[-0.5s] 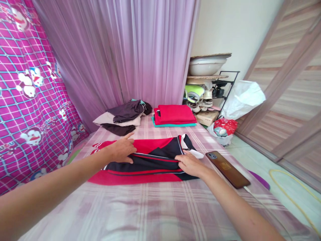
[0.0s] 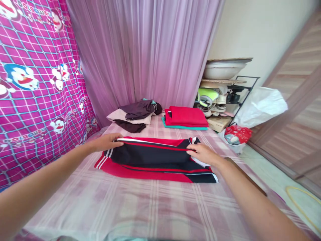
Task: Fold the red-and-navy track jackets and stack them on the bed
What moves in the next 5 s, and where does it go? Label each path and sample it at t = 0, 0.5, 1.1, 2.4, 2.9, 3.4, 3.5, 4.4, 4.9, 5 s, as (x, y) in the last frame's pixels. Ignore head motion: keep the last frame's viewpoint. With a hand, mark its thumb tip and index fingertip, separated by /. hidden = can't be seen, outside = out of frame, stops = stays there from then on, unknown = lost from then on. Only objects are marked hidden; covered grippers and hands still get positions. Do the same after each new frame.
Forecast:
left hand: (124, 144)/(123, 144) (125, 138)/(125, 132) (130, 143)/(134, 142) (115, 136)/(112, 137) (115, 138)/(114, 138) (115, 139)/(113, 137) (113, 137)/(112, 136) (118, 141)/(118, 137) (148, 143)/(149, 141) (150, 146)/(151, 145)
right hand: (187, 151)/(185, 151) (176, 136)/(175, 134) (183, 141)/(179, 141) unknown

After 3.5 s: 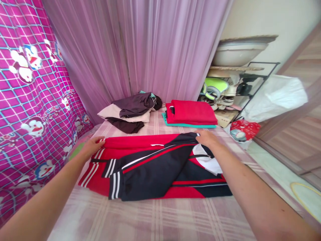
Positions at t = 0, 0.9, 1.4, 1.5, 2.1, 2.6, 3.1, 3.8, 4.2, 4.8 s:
red-and-navy track jacket: (153, 167) (155, 170) (157, 167) (158, 168) (160, 170) (165, 172) (160, 170) (157, 170) (157, 169) (157, 167)
left hand: (106, 140)/(105, 138) (111, 144)/(112, 139) (148, 148)/(149, 145) (150, 152)/(151, 149) (150, 155)/(151, 151) (152, 141)/(152, 140) (133, 140)/(130, 134) stops
right hand: (199, 137)/(194, 132) (201, 145)/(197, 141) (174, 147)/(171, 147) (173, 160)/(169, 161) (169, 138)/(166, 136) (184, 145)/(184, 139) (180, 143)/(181, 138) (195, 139)/(195, 136) (207, 139)/(205, 139) (178, 136)/(177, 130)

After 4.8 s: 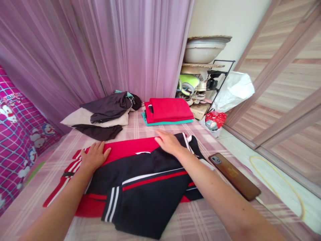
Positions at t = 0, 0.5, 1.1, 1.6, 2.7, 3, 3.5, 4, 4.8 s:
red-and-navy track jacket: (139, 174) (144, 175) (148, 173) (145, 173) (147, 179) stops
left hand: (109, 148)/(104, 141) (110, 148)/(106, 140) (117, 151)/(113, 144) (102, 154)/(101, 146) (90, 185)/(94, 175) (87, 185)/(92, 176) stops
right hand: (158, 138)/(156, 131) (168, 141)/(169, 136) (168, 142)/(169, 137) (164, 145)/(164, 138) (177, 164)/(172, 162) stops

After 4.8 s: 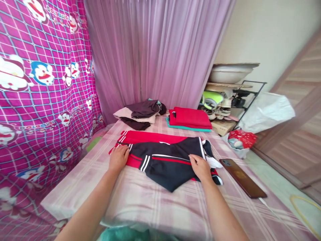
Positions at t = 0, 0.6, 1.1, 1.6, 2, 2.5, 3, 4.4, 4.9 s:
left hand: (128, 150)/(129, 148) (128, 150)/(129, 148) (139, 158)/(140, 155) (129, 138)/(130, 135) (125, 136)/(124, 137) (125, 135)/(125, 136) (124, 134)/(123, 134) (136, 135)/(134, 133) (136, 135)/(134, 132)
right hand: (190, 156)/(186, 156) (190, 156)/(186, 156) (190, 156)/(186, 156) (180, 140)/(179, 140) (171, 145)/(169, 145) (173, 145)/(170, 145) (171, 142)/(171, 142) (197, 140)/(198, 140) (196, 134)/(196, 132)

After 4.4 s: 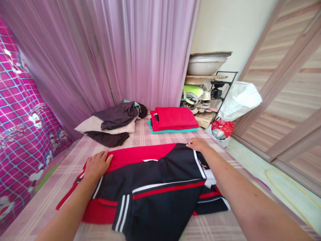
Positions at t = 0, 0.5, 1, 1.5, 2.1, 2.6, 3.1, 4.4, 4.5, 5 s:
right hand: (187, 144)/(188, 144) (185, 138)/(185, 135) (178, 147)/(173, 145) (175, 155)/(173, 157) (178, 155)/(173, 157) (180, 156)/(176, 160) (181, 156)/(174, 158) (174, 155)/(172, 157) (174, 155)/(172, 157) (178, 150)/(175, 152)

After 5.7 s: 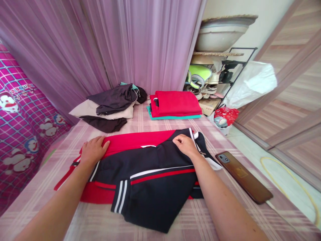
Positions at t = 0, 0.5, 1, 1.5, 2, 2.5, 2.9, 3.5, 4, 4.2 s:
red-and-navy track jacket: (145, 169) (145, 169) (145, 169) (145, 169) (145, 169) (145, 170) (145, 168) (143, 165) (140, 165) (141, 167)
left hand: (108, 142)/(105, 137) (108, 142)/(105, 137) (108, 142)/(104, 135) (121, 139)/(117, 133) (127, 147)/(126, 140) (129, 187)/(125, 184) (105, 137)/(103, 134) (101, 138)/(99, 132) (120, 147)/(117, 137) (121, 147)/(117, 137)
right hand: (174, 140)/(173, 143) (176, 134)/(175, 142) (168, 140)/(168, 133) (168, 141)/(169, 134) (168, 141)/(169, 133) (188, 135)/(182, 134) (193, 134)/(188, 131) (177, 138)/(172, 134) (151, 138)/(154, 132) (175, 133)/(178, 129)

